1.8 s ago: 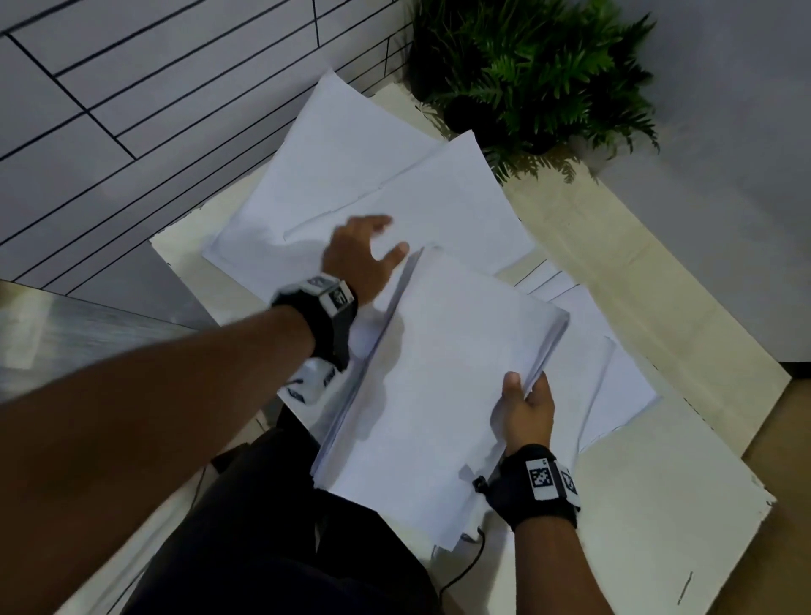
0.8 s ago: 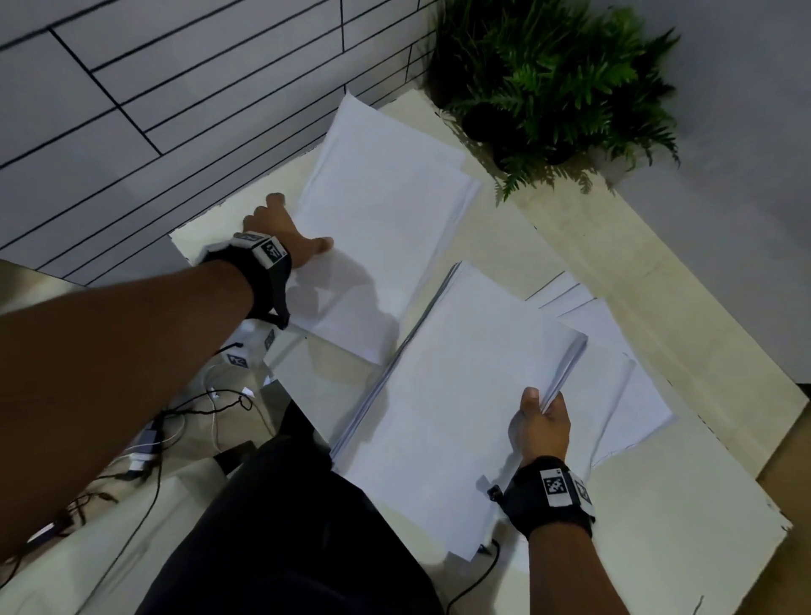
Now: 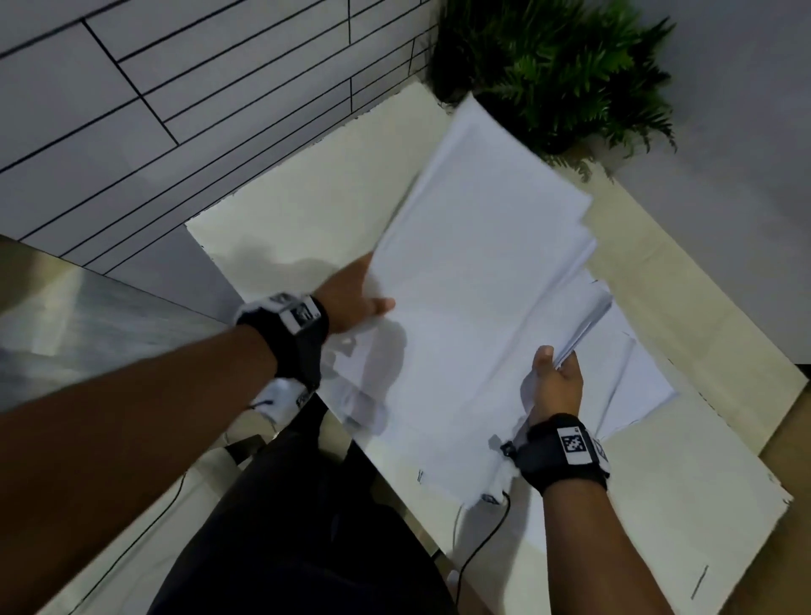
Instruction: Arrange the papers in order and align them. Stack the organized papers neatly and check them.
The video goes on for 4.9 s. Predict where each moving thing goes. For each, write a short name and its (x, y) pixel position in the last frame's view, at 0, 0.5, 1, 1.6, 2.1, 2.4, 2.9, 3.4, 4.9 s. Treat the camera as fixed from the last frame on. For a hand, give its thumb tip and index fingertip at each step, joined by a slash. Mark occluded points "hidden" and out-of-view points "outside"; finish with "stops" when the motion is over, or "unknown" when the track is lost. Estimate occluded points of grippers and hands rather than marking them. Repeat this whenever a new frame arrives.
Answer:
thick stack of white paper: (488, 412) (453, 344) (424, 360) (407, 394) (414, 403) (391, 355) (389, 354) (389, 354) (378, 384)
white paper sheets: (598, 374) (598, 374) (598, 374) (598, 374) (598, 374) (541, 369) (538, 386) (599, 404) hidden
left hand: (396, 297)/(383, 251) (404, 367)/(387, 295) (413, 271)/(387, 202) (406, 278)/(400, 258) (406, 337)/(393, 320) (367, 298)/(352, 284) (362, 314)/(343, 293) (361, 314)/(343, 287) (374, 275)/(360, 222)
right hand: (541, 347)/(541, 338) (539, 317)/(531, 319) (486, 321)/(512, 303) (490, 290)/(497, 290) (519, 295)/(508, 300) (559, 391)/(591, 393) (577, 423)/(578, 420) (658, 439)/(660, 439) (464, 299)/(469, 277)

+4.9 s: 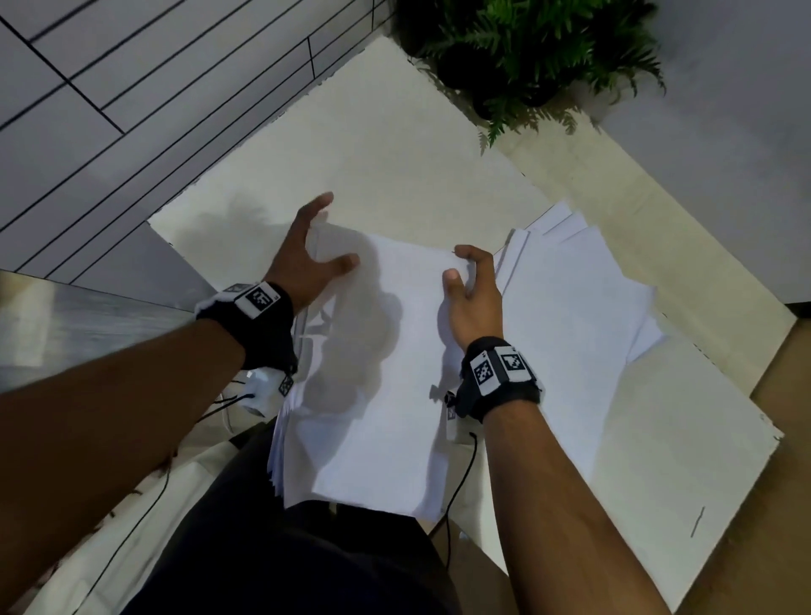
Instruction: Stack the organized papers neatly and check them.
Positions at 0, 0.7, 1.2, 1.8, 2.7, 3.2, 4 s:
thick stack of white paper: (374, 370) (381, 376) (380, 375) (374, 377) (394, 384) stops
white paper sheets: (564, 340) (550, 344) (534, 348) (572, 296) hidden hidden hidden
fanned white paper sheets: (573, 238) (573, 238) (573, 238) (573, 238) (573, 238) (561, 312) (553, 295)
left hand: (357, 259)/(336, 203) (358, 300)/(330, 263) (357, 299)/(329, 263) (357, 290)/(332, 270) (361, 295)/(338, 271) (359, 294)/(336, 267) (357, 296)/(336, 274)
right hand: (454, 274)/(457, 251) (553, 367)/(608, 370) (562, 349)/(579, 350) (607, 328)/(629, 311) (522, 307)/(540, 308) (555, 343)/(581, 365) (549, 334)/(565, 336)

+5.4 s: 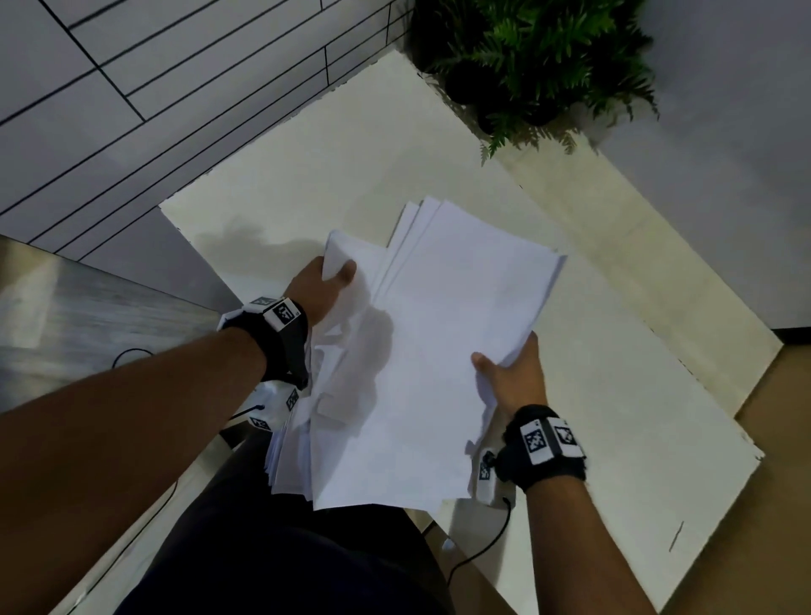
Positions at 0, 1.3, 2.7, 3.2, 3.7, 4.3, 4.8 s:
thick stack of white paper: (374, 380) (409, 359) (399, 389) (432, 352) (534, 226) (555, 216) (536, 223)
left hand: (356, 262)/(342, 270) (380, 274)/(378, 248) (371, 289)/(391, 249) (407, 253)/(401, 234) (461, 216)/(457, 153) (467, 137)/(469, 123) (472, 148)/(482, 98)
right hand: (477, 352)/(513, 330) (525, 294)/(508, 297) (478, 307)/(503, 290) (498, 298)/(516, 283) (594, 250)/(620, 228) (792, 215)/(706, 171) (730, 175)/(672, 177)

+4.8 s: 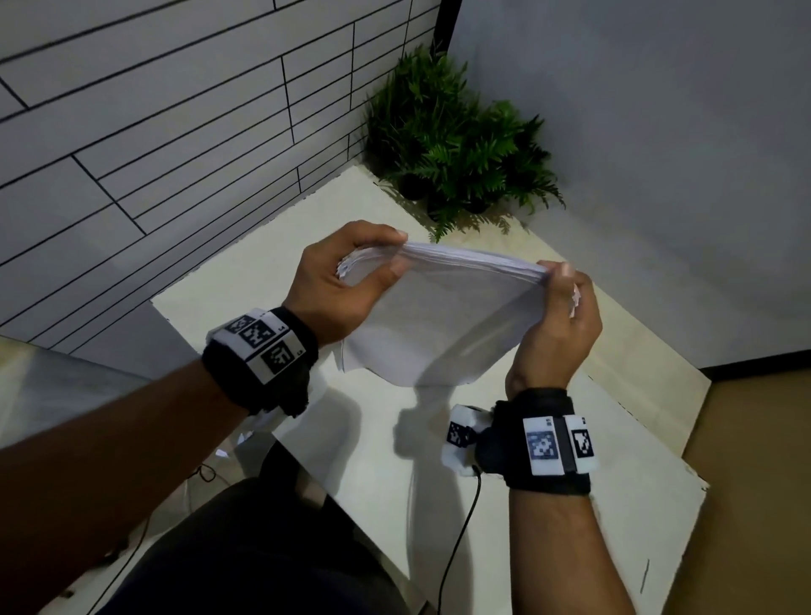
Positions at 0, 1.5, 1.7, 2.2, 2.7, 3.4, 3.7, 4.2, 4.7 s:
thick stack of white paper: (450, 307) (438, 291) (441, 291) (443, 275) (455, 262) (515, 433) (552, 516) (572, 551) (570, 550)
left hand: (400, 258)/(398, 233) (382, 284)/(376, 262) (386, 285)/(371, 241) (391, 248)/(359, 184) (402, 252)/(391, 236) (475, 414)/(467, 386) (513, 485)/(497, 459) (526, 527)/(513, 498) (510, 514)/(509, 504)
right hand: (569, 270)/(539, 270) (467, 312)/(475, 316) (475, 303)/(497, 298) (512, 261)/(524, 257) (478, 293)/(493, 287) (593, 450)/(564, 455) (629, 553)/(606, 544) (603, 581)/(635, 577) (601, 584)/(640, 592)

